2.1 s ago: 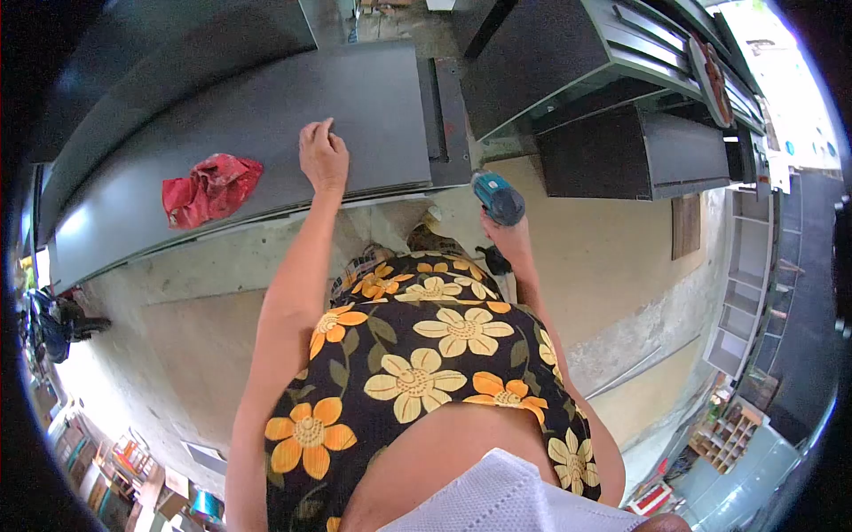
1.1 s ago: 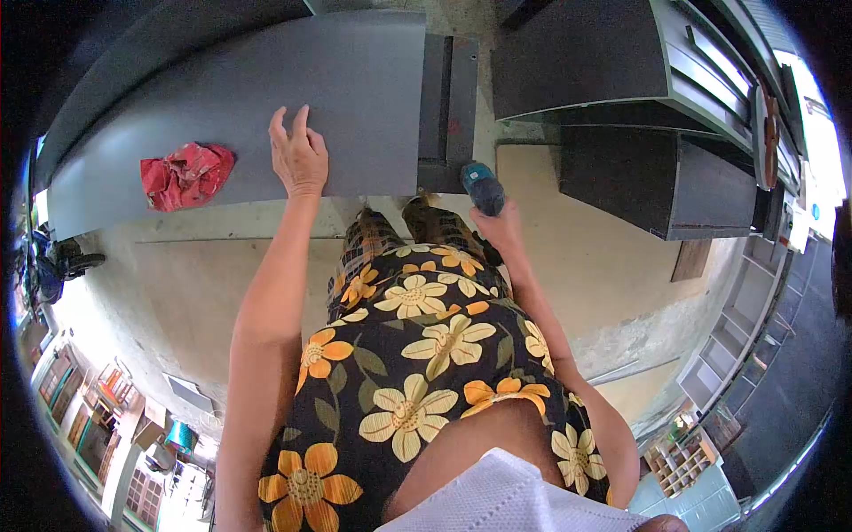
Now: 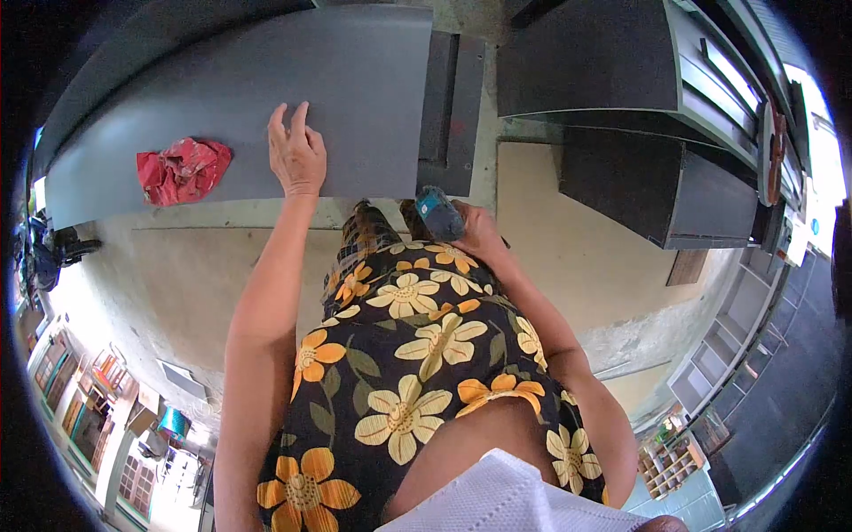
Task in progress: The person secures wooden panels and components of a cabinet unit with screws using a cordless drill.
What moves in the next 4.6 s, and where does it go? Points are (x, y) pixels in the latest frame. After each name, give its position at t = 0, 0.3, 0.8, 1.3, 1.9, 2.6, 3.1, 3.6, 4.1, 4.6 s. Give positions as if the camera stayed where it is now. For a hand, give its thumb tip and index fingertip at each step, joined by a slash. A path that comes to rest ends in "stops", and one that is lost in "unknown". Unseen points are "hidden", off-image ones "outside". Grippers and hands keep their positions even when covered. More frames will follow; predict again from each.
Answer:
teal and black cordless drill: (443, 219) (474, 190) (510, 91) (507, 82) (493, 91) (489, 302) (469, 362) (515, 392) (499, 401) (454, 459)
left hand: (305, 128)/(304, 104) (304, 128)/(303, 105) (303, 128)/(302, 104) (303, 129)/(303, 104) (306, 134)/(300, 104) (334, 58)/(336, 33) (506, 146)/(533, 131) (520, 396)/(521, 378) (491, 422)/(488, 411) (445, 464)/(443, 458)
right hand: (440, 235)/(449, 213) (462, 204)/(466, 189) (492, 94)/(493, 92) (490, 82)/(493, 88) (483, 98)/(497, 101) (480, 295)/(473, 298) (465, 355)/(456, 354) (514, 387)/(506, 383) (492, 402)/(493, 400) (447, 458)/(451, 462)

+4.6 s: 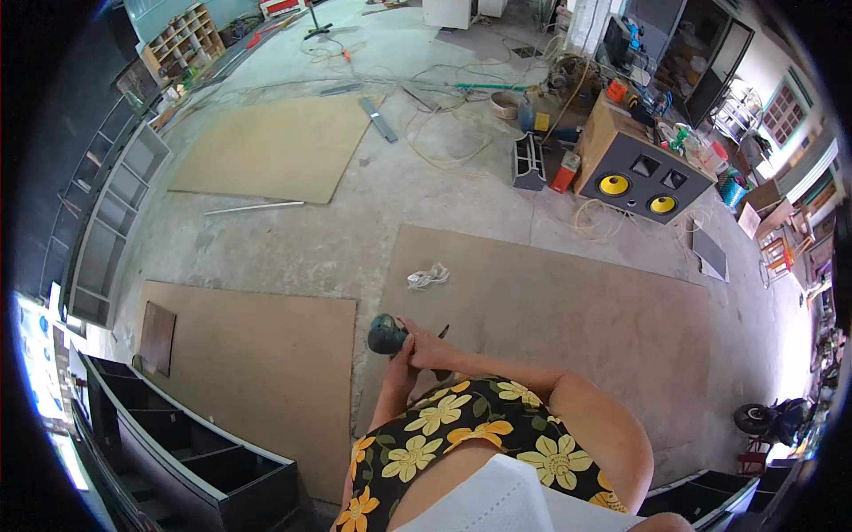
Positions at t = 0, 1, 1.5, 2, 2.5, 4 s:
teal and black cordless drill: (395, 339) (393, 176) (439, 119) (433, 84) (430, 66) (465, 42)
left hand: (410, 339)/(414, 330) (405, 168)/(402, 171) (448, 114)/(446, 118) (438, 79)/(438, 83) (436, 62)/(434, 66) (476, 48)/(474, 41)
right hand: (406, 357)/(402, 317) (475, 150)/(472, 146) (522, 90)/(520, 88) (509, 50)/(508, 48) (489, 40)/(488, 41) (483, 34)/(478, 34)

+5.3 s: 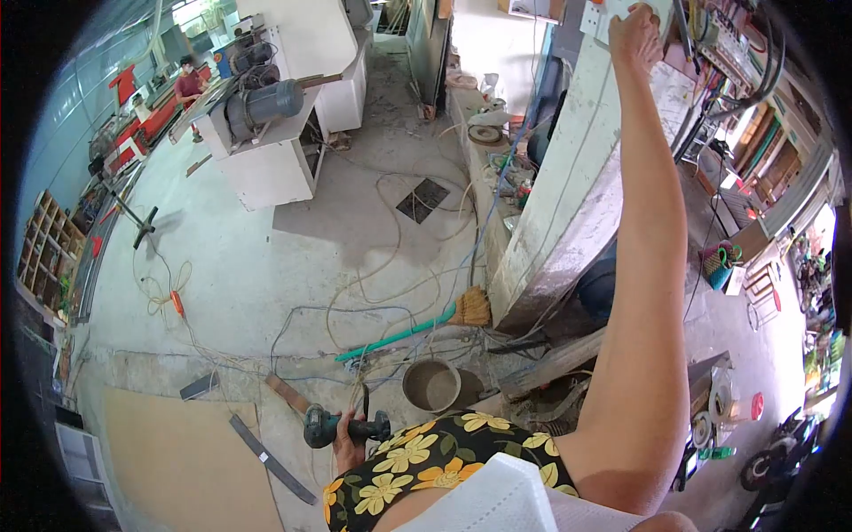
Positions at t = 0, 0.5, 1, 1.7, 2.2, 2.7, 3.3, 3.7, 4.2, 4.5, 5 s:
teal and black cordless drill: (335, 428) (341, 424) (336, 442) (340, 424) (341, 425) (343, 419) (337, 421) (335, 450) (358, 463) (387, 467) (336, 504)
left hand: (343, 418)/(339, 413) (352, 416)/(349, 409) (357, 434)/(350, 426) (349, 415)/(345, 411) (350, 416)/(345, 409) (349, 407)/(358, 405) (351, 415)/(358, 413) (347, 451)/(349, 443) (373, 467)/(370, 454) (401, 469)/(396, 455) (350, 499)/(339, 488)
right hand: (627, 20)/(636, 12) (622, 9)/(636, 6) outside (612, 4)/outside (612, 9)/outside (609, 9)/outside (493, 376)/(502, 367) (406, 493)/(414, 488) (414, 504)/(420, 497) (453, 498)/(456, 490) (379, 518)/(358, 490)

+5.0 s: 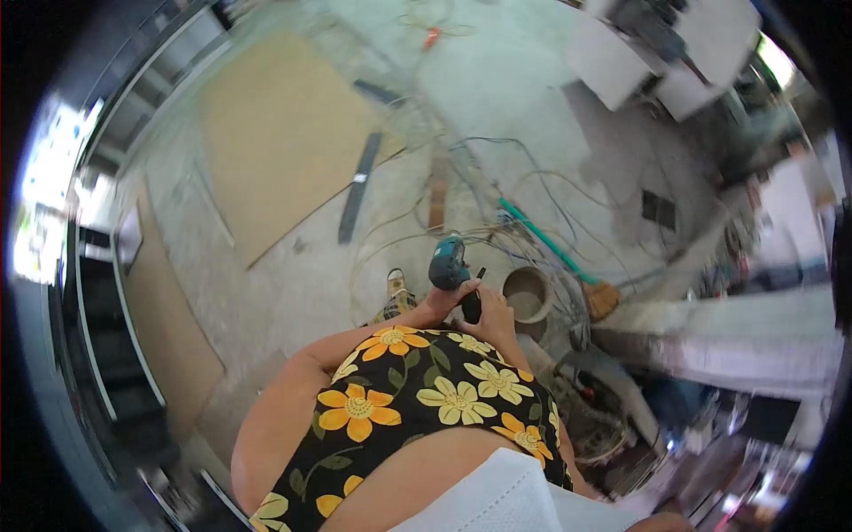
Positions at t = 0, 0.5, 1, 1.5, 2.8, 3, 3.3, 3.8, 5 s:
teal and black cordless drill: (453, 271) (326, 217) (243, 232) (212, 192) (178, 80) (183, 62) (180, 54) (182, 41) (162, 45)
left hand: (476, 282)/(470, 266) (346, 219)/(348, 214) (252, 225)/(257, 225) (218, 186)/(217, 187) (173, 91)/(180, 92) (177, 79)/(181, 83) (169, 85)/(172, 89) (163, 77)/(165, 79) (167, 65)/(169, 65)
right hand: (460, 320)/(480, 284) (340, 240)/(337, 208) (254, 237)/(247, 219) (219, 196)/(216, 186) (175, 85)/(176, 87) (179, 65)/(181, 69) (177, 57)/(178, 60) (181, 43)/(182, 44) (164, 44)/(163, 43)

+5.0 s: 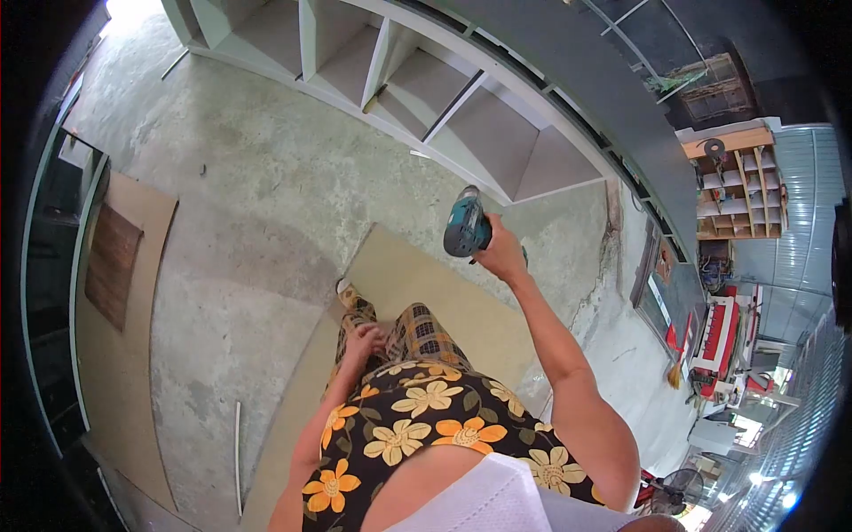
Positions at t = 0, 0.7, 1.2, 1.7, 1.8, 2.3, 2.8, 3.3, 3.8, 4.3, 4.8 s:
teal and black cordless drill: (470, 227) (492, 95) (492, 85) (488, 100) (484, 104) (470, 107) (408, 84) (362, 77) (350, 87) (364, 91) (405, 95)
left hand: (374, 330)/(376, 326) (401, 274)/(397, 272) (409, 254)/(403, 253) (411, 244)/(404, 244) (412, 237)/(404, 236) (400, 218)/(390, 216) (335, 177)/(328, 179) (304, 159)/(301, 162) (296, 160)/(293, 162) (296, 159)/(294, 158) (305, 149)/(304, 148)
right hand: (474, 247)/(485, 217) (495, 107)/(503, 92) (497, 96)/(505, 85) (492, 110)/(498, 89) (491, 115)/(493, 94) (478, 117)/(478, 99) (415, 93)/(416, 75) (367, 83)/(368, 66) (357, 91)/(358, 75) (372, 97)/(373, 81) (406, 104)/(413, 90)

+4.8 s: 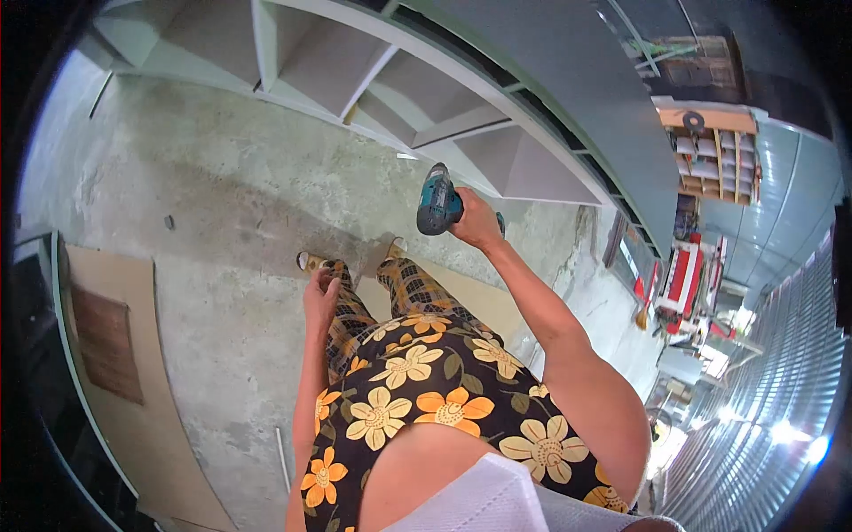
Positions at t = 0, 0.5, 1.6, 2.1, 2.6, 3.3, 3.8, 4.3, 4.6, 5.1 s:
teal and black cordless drill: (443, 203) (502, 218) (575, 225) (572, 214) (590, 183) (591, 145) (586, 126) (568, 102) (541, 66) (486, 16)
left hand: (337, 280)/(329, 270) (395, 280)/(386, 268) (473, 270)/(463, 257) (459, 275)/(447, 264) (392, 258)/(377, 246) (393, 166)/(381, 156) (403, 143)/(392, 130) (393, 46)/outside (361, 25)/outside (352, 22)/outside
right hand: (447, 219)/(451, 193) (504, 230)/(513, 210) (570, 233)/(581, 220) (565, 226)/(563, 212) (580, 186)/(574, 175) (578, 147)/(574, 142) (580, 132)/(564, 121) (558, 109)/(542, 100) (531, 75)/(514, 70) (471, 23)/(456, 25)

